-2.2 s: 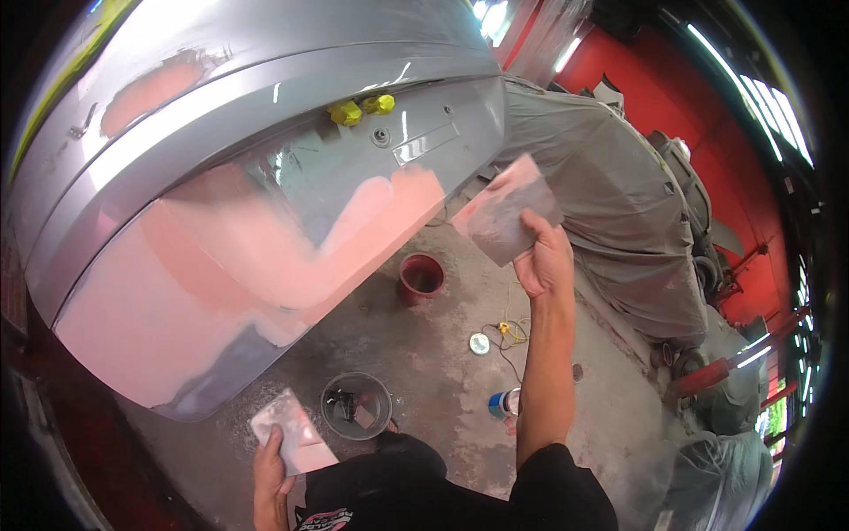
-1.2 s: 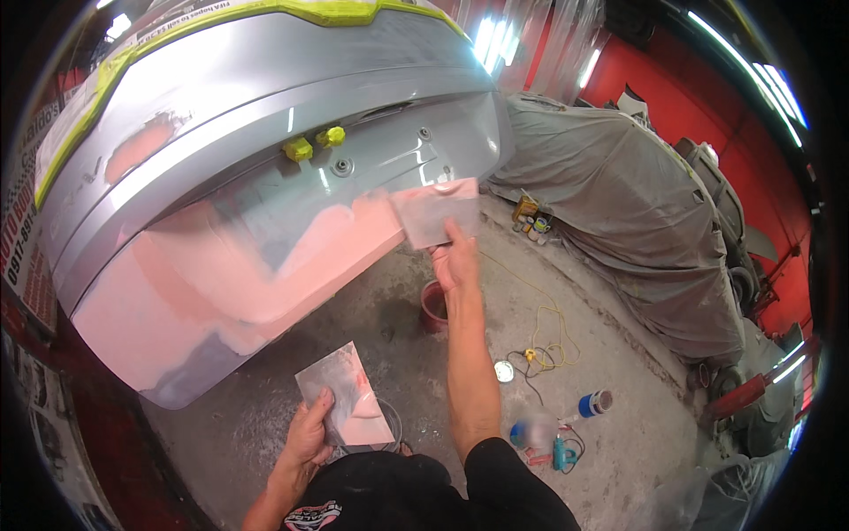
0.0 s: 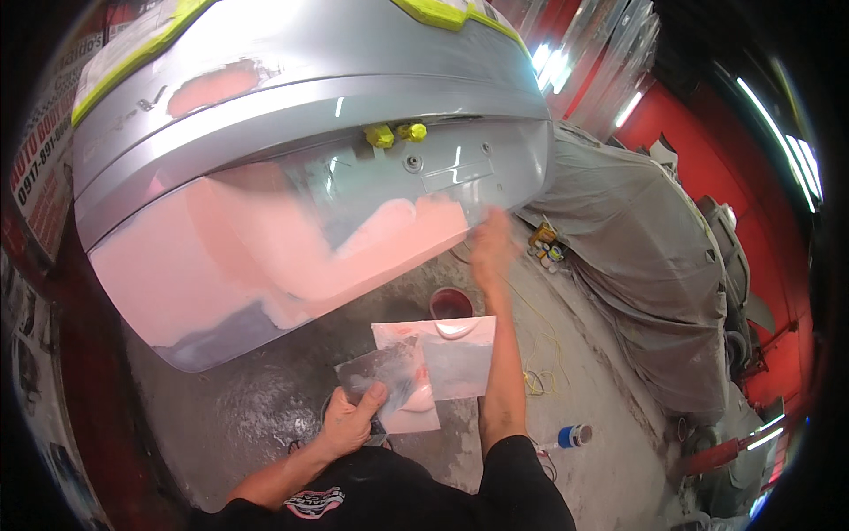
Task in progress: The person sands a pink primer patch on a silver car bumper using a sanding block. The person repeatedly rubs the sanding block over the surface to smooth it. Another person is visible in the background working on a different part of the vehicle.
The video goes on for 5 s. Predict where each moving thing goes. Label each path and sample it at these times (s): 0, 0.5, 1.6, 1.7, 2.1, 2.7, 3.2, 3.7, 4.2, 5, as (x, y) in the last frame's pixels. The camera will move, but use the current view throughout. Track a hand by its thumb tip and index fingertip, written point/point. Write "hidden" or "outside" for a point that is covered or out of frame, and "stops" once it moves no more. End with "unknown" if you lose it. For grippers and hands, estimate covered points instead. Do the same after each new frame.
metal plate holding pink body filler: (394, 385) (396, 384) (328, 421) (329, 421) (331, 415) (331, 416) (325, 413) (319, 409) stops
rectangular grey metal filler spreader: (448, 353) (445, 357) (384, 231) (382, 234) (383, 231) (377, 239) (389, 234) (391, 283) (386, 229) (390, 236)
left hand: (377, 385)/(390, 382) (382, 383)/(396, 381) (313, 426)/(317, 412) (314, 426)/(318, 413) (314, 418)/(321, 407) (317, 418)/(325, 410) (309, 415)/(318, 409) stops
right hand: (472, 232)/(486, 211) (435, 484)/(442, 485) (412, 251)/(381, 220) (406, 254)/(377, 224) (412, 252)/(379, 221) (401, 267)/(375, 231) (413, 256)/(384, 223) (405, 312)/(377, 267) (412, 253)/(384, 216) (408, 261)/(380, 223)

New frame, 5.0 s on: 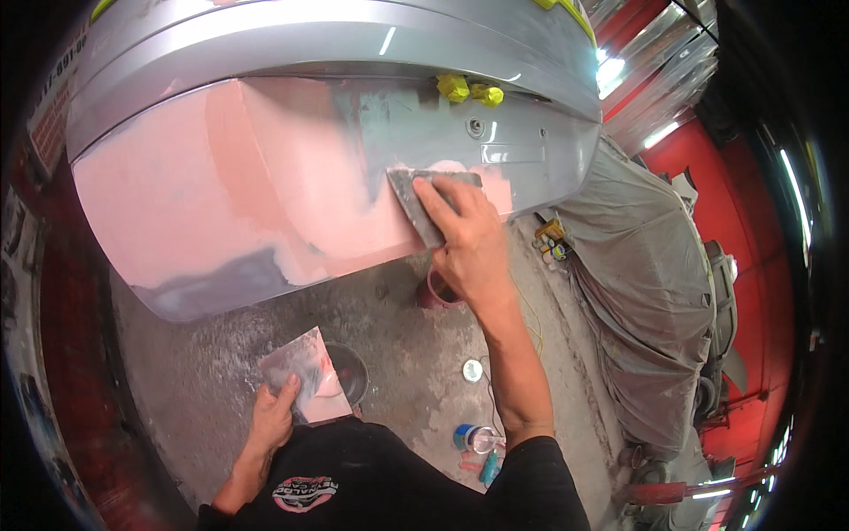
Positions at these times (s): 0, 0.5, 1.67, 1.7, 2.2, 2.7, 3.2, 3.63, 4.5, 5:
metal plate holding pink body filler: (304, 377) (306, 378) (391, 300) (392, 299) (344, 248) (292, 378) hidden hidden (222, 446) (221, 449)
rectangular grey metal filler spreader: (431, 200) (437, 186) (481, 319) (485, 318) (447, 324) (453, 188) (525, 196) (473, 192) (450, 222) (428, 225)
left hand: (293, 377)/(302, 370) (293, 375)/(303, 368) (369, 299)/(380, 279) (368, 294)/(384, 274) (317, 302)/(316, 288) (285, 389)/(281, 385) (229, 455)/(236, 461) (235, 453)/(240, 464) (217, 438)/(223, 452) (212, 441)/(219, 452)
right hand: (443, 232)/(425, 183) (456, 218)/(440, 171) (496, 357)/(475, 316) (503, 355)/(480, 314) (463, 354)/(433, 321) (485, 208)/(458, 173) (534, 216)/(513, 184) (495, 218)/(466, 179) (474, 249)/(448, 210) (449, 259)/(420, 212)

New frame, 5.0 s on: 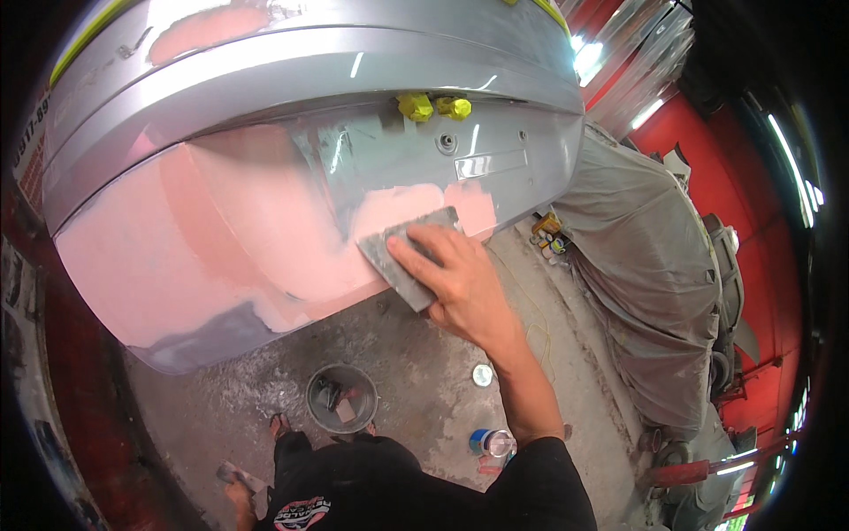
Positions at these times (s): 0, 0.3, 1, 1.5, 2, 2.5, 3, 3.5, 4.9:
metal plate holding pink body filler: (239, 477) (239, 473) (239, 472) (240, 475) (235, 470) (237, 474) (238, 468) (238, 472) (381, 309)
rectangular grey metal filler spreader: (409, 254) (431, 234) (432, 292) (409, 241) (457, 255) (452, 208) (459, 281) (412, 254) (470, 355)
left hand: (228, 470)/(237, 479) (230, 466)/(237, 477) (232, 464)/(232, 474) (235, 468)/(238, 478) (232, 462)/(235, 470) (231, 466)/(238, 473) (230, 459)/(233, 466) (233, 465)/(232, 475) (374, 331)/(372, 319)
right hand: (434, 284)/(397, 242) (456, 264)/(429, 219) (450, 319)/(423, 279) (433, 269)/(399, 224) (478, 281)/(457, 236) (468, 237)/(453, 194) (474, 301)/(459, 260) (432, 279)/(405, 234) (478, 377)/(457, 350)

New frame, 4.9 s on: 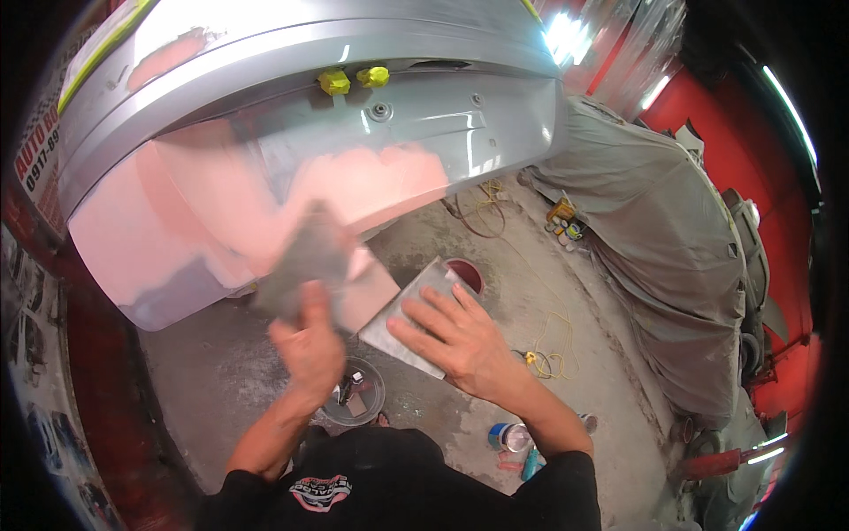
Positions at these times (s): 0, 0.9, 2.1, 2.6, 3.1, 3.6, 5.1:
metal plate holding pink body filler: (322, 269) (249, 486) (246, 479) (250, 484) (252, 486) (252, 483) (262, 483)
rectangular grey metal filler spreader: (418, 316) (410, 189) (391, 175) (393, 183) (388, 175) (411, 215) (365, 258)
left hand: (312, 288)/(318, 281) (256, 474)/(254, 485) (252, 471)/(248, 477) (254, 477)/(250, 481) (259, 482)/(254, 497) (258, 482)/(256, 493) (263, 480)/(261, 488)
right hand: (434, 342)/(397, 307) (420, 215)/(398, 178) (399, 197)/(377, 161) (399, 201)/(374, 169) (402, 202)/(368, 161) (420, 238)/(392, 199) (379, 287)/(341, 248)

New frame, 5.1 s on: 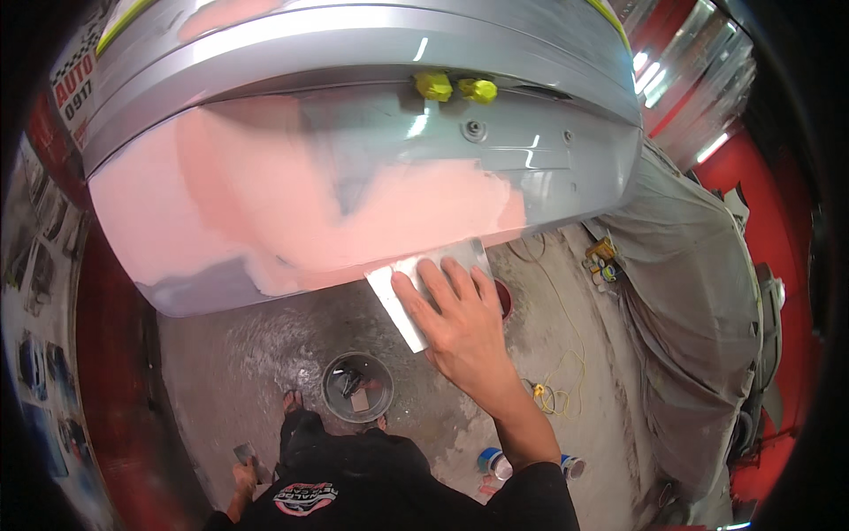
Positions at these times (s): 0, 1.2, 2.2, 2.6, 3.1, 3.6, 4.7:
metal plate holding pink body filler: (249, 459) (240, 452) (279, 417) (319, 400) (434, 342) (427, 320) (243, 446)
rectangular grey metal filler spreader: (427, 289) (474, 282) (484, 289) (354, 344) (493, 361) (471, 372) (525, 252)
left hand: (252, 457)/(247, 464) (249, 448)/(243, 459) (270, 409)/(267, 420) (349, 376)/(352, 373) (424, 340)/(433, 323) (420, 334)/(432, 331) (245, 440)/(241, 452)
right hand: (434, 322)/(405, 276) (480, 304)/(462, 260) (487, 304)/(485, 265) (353, 360)/(344, 308) (498, 401)/(484, 362) (468, 414)/(453, 378) (535, 284)/(515, 240)

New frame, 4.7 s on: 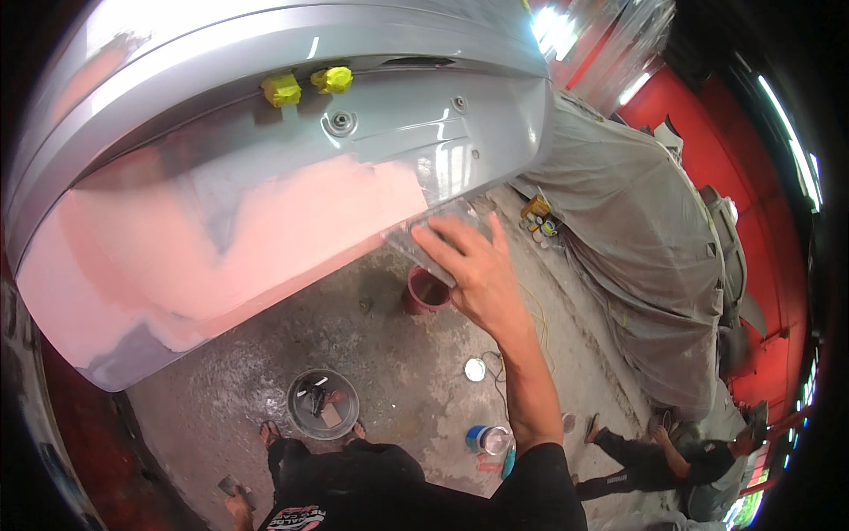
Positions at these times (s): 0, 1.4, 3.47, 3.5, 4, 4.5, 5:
metal plate holding pink body filler: (235, 490) (235, 490) (407, 346) (409, 348) (432, 364) (405, 349) (372, 345)
rectangular grey metal filler spreader: (435, 239) (413, 182) (467, 379) (469, 384) (477, 380) (452, 396) (446, 367)
left hand: (234, 484)/(235, 497) (237, 484)/(238, 494) (404, 349)/(414, 338) (401, 344)/(414, 332) (429, 372)/(426, 379) (403, 346)/(425, 333) (367, 354)/(382, 352)
right hand: (456, 270)/(419, 230) (447, 208)/(403, 164) (487, 400)/(473, 378) (485, 403)/(464, 382) (470, 421)/(449, 397) (468, 433)/(444, 420) (450, 407)/(421, 380)

